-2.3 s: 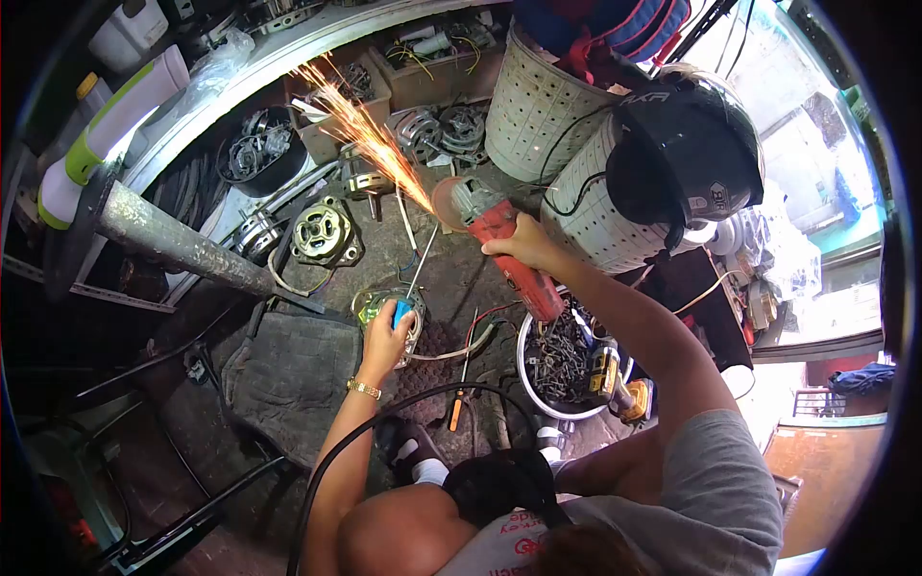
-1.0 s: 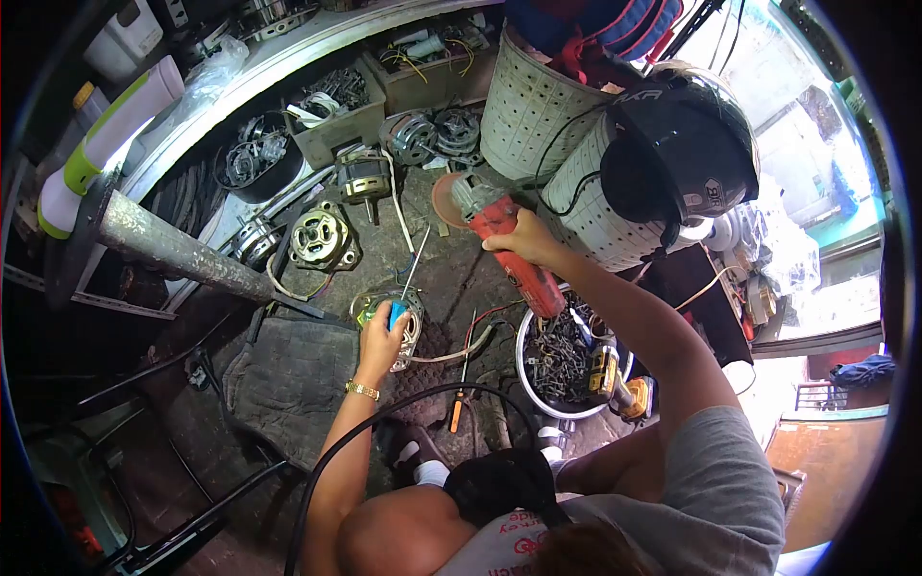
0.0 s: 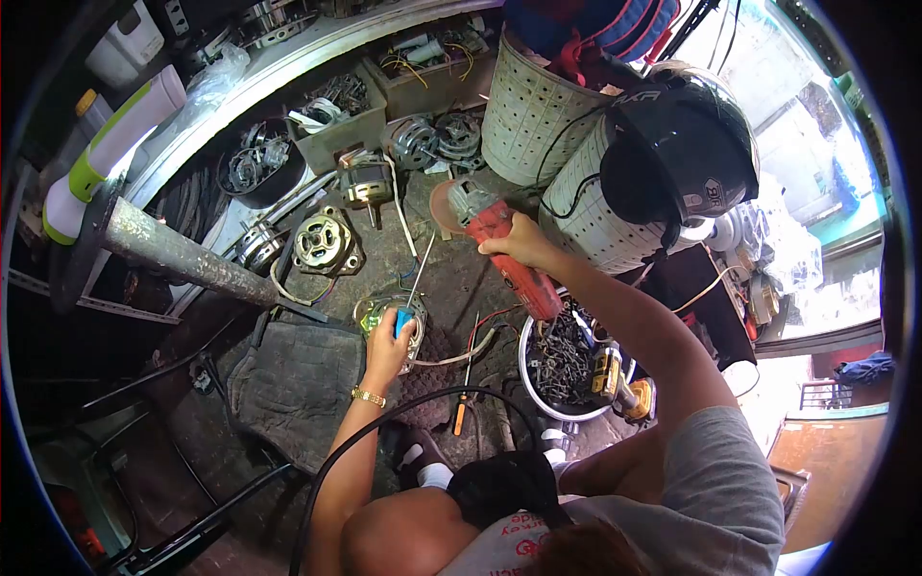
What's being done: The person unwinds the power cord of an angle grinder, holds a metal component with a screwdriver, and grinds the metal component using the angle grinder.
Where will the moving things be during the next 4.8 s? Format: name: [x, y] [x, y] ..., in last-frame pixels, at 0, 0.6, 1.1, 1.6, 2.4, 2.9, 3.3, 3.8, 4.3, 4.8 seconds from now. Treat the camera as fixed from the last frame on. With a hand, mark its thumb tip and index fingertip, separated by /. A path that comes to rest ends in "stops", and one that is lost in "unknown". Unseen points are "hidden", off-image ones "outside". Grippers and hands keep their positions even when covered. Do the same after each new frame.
left hand: [413, 322]/[402, 321] [405, 310]/[423, 315] [405, 307]/[426, 315] [408, 311]/[424, 323] [408, 314]/[428, 323] [410, 313]/[429, 325] [410, 315]/[428, 327] [408, 316]/[423, 330] stops

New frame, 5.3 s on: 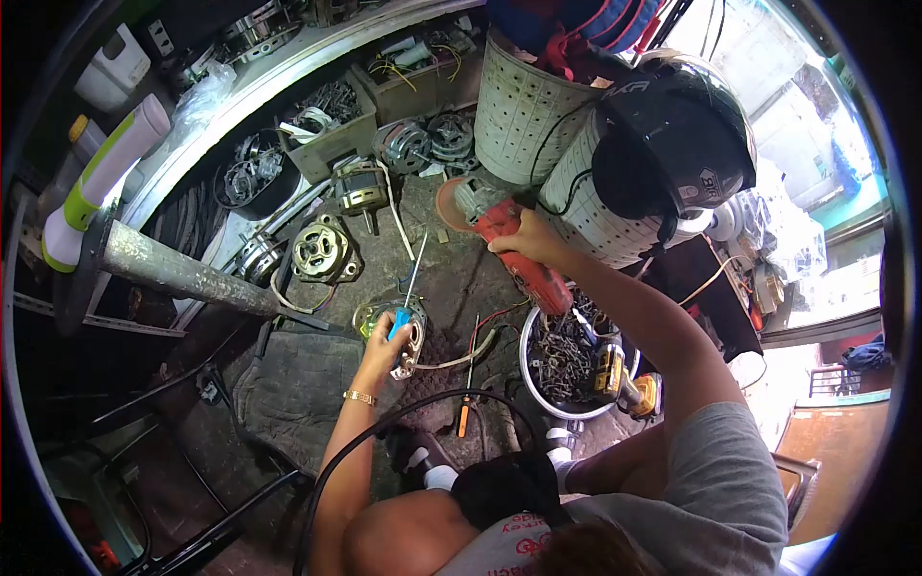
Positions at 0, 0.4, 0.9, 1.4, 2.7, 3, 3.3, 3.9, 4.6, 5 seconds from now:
blue-handled screwdriver: [402, 312] [387, 303] stops
left hand: [408, 324]/[409, 327] [391, 312]/[389, 312] [387, 310]/[379, 305] [389, 311]/[379, 302] [389, 314]/[378, 307] stops
right hand: [492, 247]/[510, 221] [494, 252]/[511, 229] [491, 257]/[506, 234] [488, 258]/[504, 231] stops

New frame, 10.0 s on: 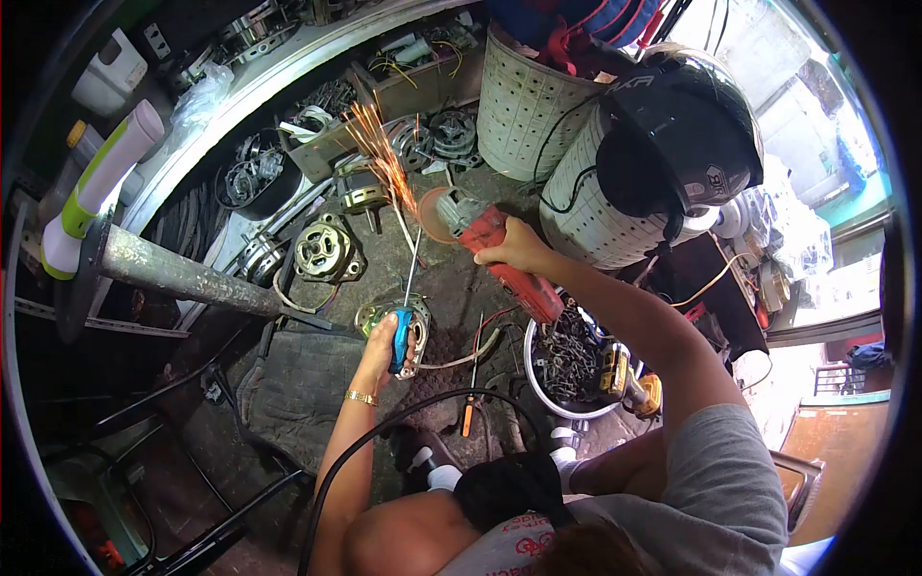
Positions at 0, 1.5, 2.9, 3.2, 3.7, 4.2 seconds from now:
red angle grinder: [494, 246] [473, 228] [473, 260] [453, 237] [459, 216] [446, 229]
blue-handled screwdriver: [403, 317] hidden [458, 380] stops
beige power cord: [693, 294] [693, 294] [681, 310] [635, 312] [635, 306] [640, 313]
left hand: [393, 313]/[409, 321] [497, 334]/[488, 330] [496, 310]/[490, 297] [477, 291]/[464, 282] [481, 261]/[463, 251] [473, 269]/[451, 262]
right hand: [479, 261]/[496, 237] [450, 229]/[460, 220] [757, 279]/[755, 274] [748, 267]/[749, 267] [743, 284]/[752, 276] [751, 270]/[757, 262]

